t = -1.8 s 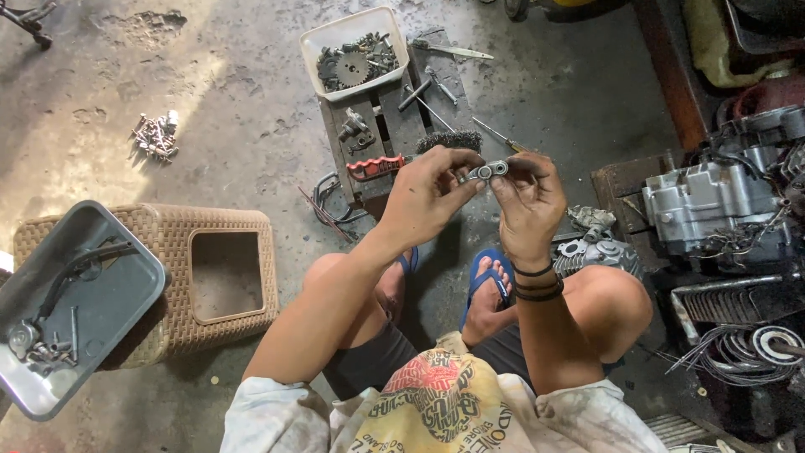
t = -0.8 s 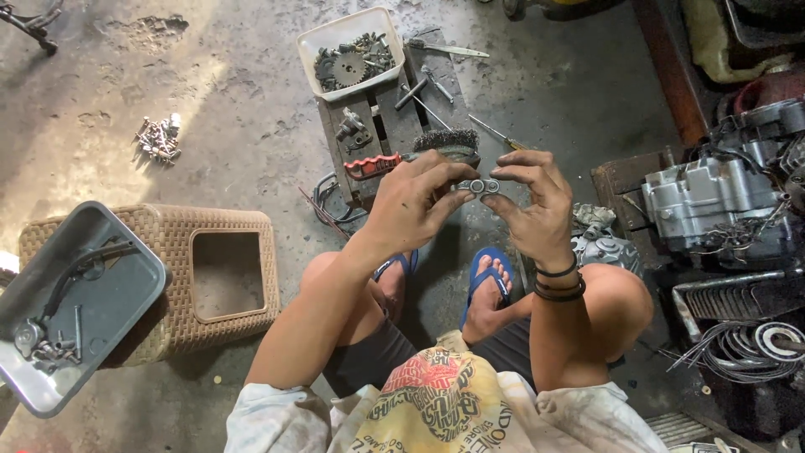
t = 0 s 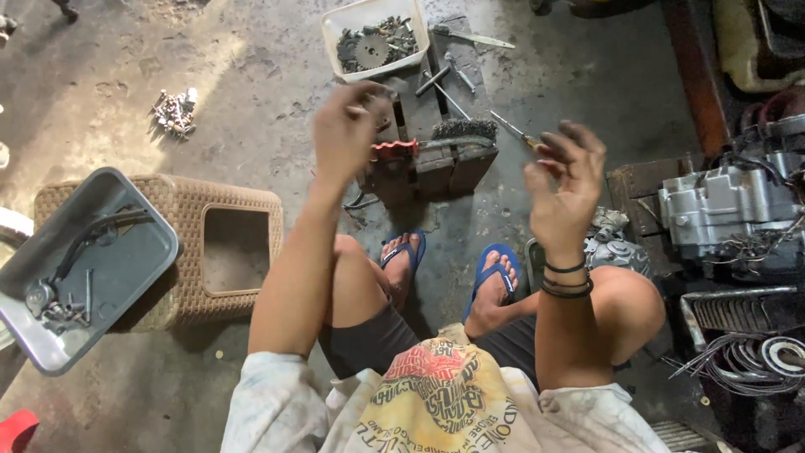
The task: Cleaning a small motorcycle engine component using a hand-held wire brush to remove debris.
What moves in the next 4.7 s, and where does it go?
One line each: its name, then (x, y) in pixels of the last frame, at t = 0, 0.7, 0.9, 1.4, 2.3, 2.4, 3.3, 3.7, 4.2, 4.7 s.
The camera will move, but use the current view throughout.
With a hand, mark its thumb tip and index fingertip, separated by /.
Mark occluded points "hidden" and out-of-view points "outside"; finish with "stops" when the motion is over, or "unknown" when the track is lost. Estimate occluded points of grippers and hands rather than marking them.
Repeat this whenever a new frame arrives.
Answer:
small metal rocker arm: (375, 106) (367, 140) hidden hidden (366, 139) stops
grey metal tensioner with oval flange: (371, 106) (371, 106) (371, 106) (413, 121) (497, 151) (505, 160) (526, 161) (519, 133) (479, 124) (502, 125)
left hand: (382, 106)/(380, 91) (371, 146)/(369, 135) (370, 126)/(359, 116) (378, 116)/(374, 93) (495, 177)/(478, 126) (498, 182)/(491, 129) (403, 151)/(398, 131) (415, 144)/(405, 142) (419, 153)/(413, 153) (417, 154)/(414, 150)
right hand: (525, 166)/(544, 136) (520, 161)/(530, 143) (521, 163)/(531, 144) (515, 165)/(524, 147) (525, 146)/(498, 134) (523, 153)/(507, 145) (544, 159)/(536, 146) (536, 133)/(526, 132) (477, 120)/(485, 119) (497, 124)/(505, 124)

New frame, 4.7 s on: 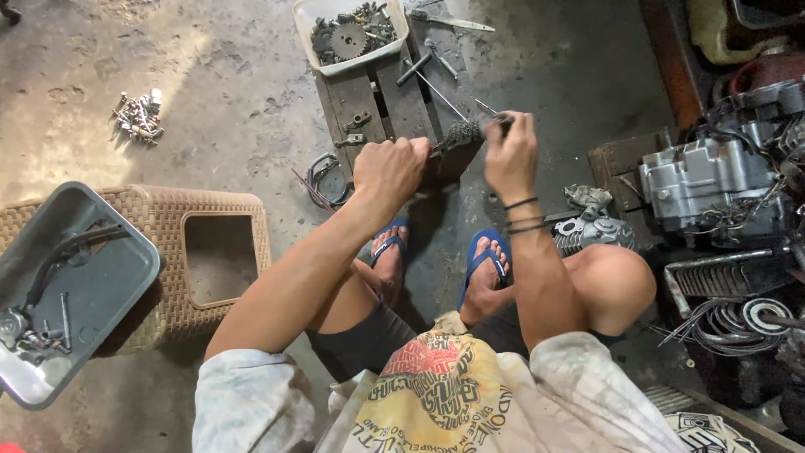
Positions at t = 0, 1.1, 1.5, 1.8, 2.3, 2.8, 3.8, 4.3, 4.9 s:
grey metal tensioner with oval flange: (498, 125) (484, 133) (492, 132) (491, 132) (502, 125) (511, 123) (489, 138) (512, 134) (499, 130)
right hand: (491, 122)/(498, 120) (490, 130)/(496, 124) (485, 133)/(496, 127) (483, 130)/(493, 124) (498, 123)/(503, 120) (505, 119)/(514, 121) (487, 137)/(496, 131) (541, 117)/(512, 132) (499, 129)/(501, 124)

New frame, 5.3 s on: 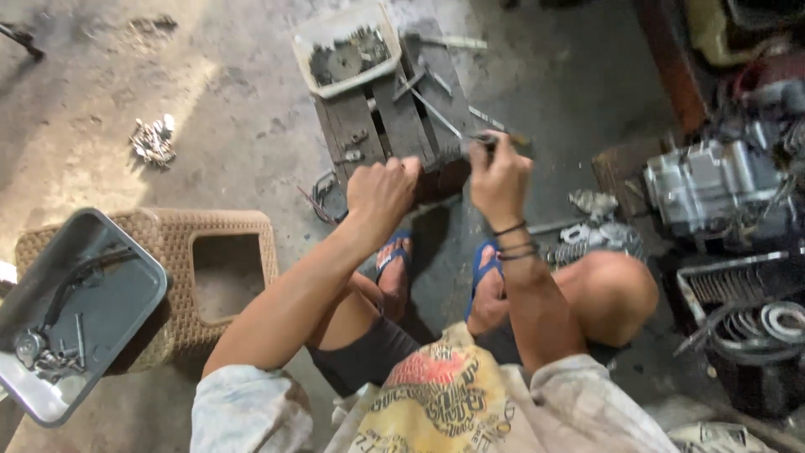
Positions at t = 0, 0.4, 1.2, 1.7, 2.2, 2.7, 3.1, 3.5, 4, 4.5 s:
grey metal tensioner with oval flange: (482, 145) (483, 139) (496, 134) (495, 134) (506, 128) (475, 143) (486, 130) (506, 129) (476, 140) (522, 142)
right hand: (471, 144)/(480, 139) (479, 132)/(477, 135) (489, 131)/(493, 131) (488, 132)/(490, 132) (500, 128)/(504, 127) (461, 145)/(473, 139) (480, 129)/(492, 123) (497, 127)/(505, 124) (462, 140)/(476, 133) (542, 121)/(521, 143)

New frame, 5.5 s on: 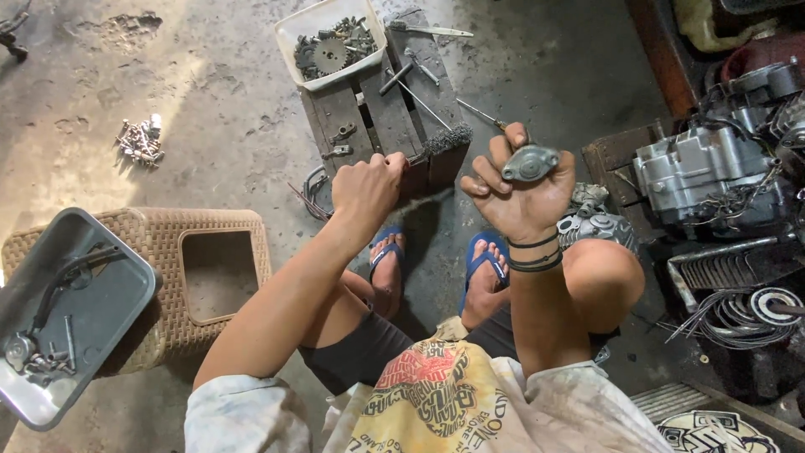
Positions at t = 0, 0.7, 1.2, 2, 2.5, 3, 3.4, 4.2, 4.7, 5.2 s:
grey metal tensioner with oval flange: (530, 164) (503, 153) (497, 147) (466, 137) (472, 133) (485, 129) (487, 125) (455, 142) (488, 121) (470, 131)
right hand: (556, 153)/(527, 141) (517, 170)/(506, 136) (522, 147)/(507, 126) (449, 141)/(463, 124) (456, 135)/(472, 119) (469, 129)/(483, 117) (476, 125)/(488, 113) (439, 147)/(454, 129) (471, 125)/(485, 112) (454, 131)/(467, 118)

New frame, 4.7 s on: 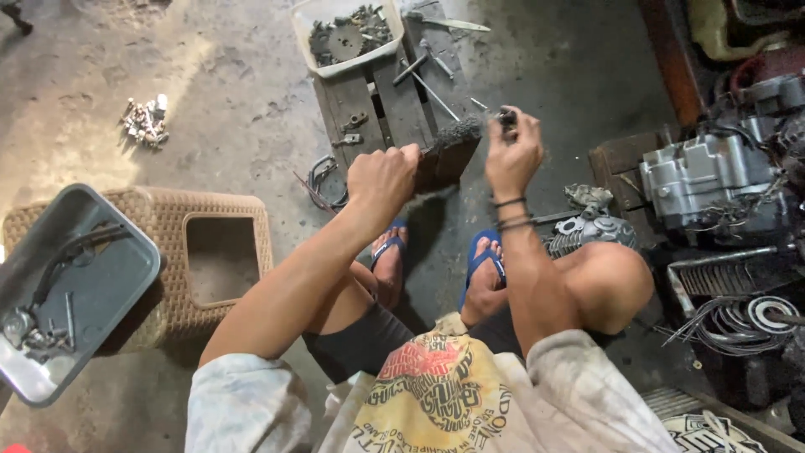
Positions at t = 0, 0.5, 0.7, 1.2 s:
grey metal tensioner with oval flange: (504, 120) (486, 129) (491, 126) (493, 124)
right hand: (488, 122)/(502, 110) (470, 127)/(484, 115) (475, 130)/(494, 115) (475, 124)/(491, 112)

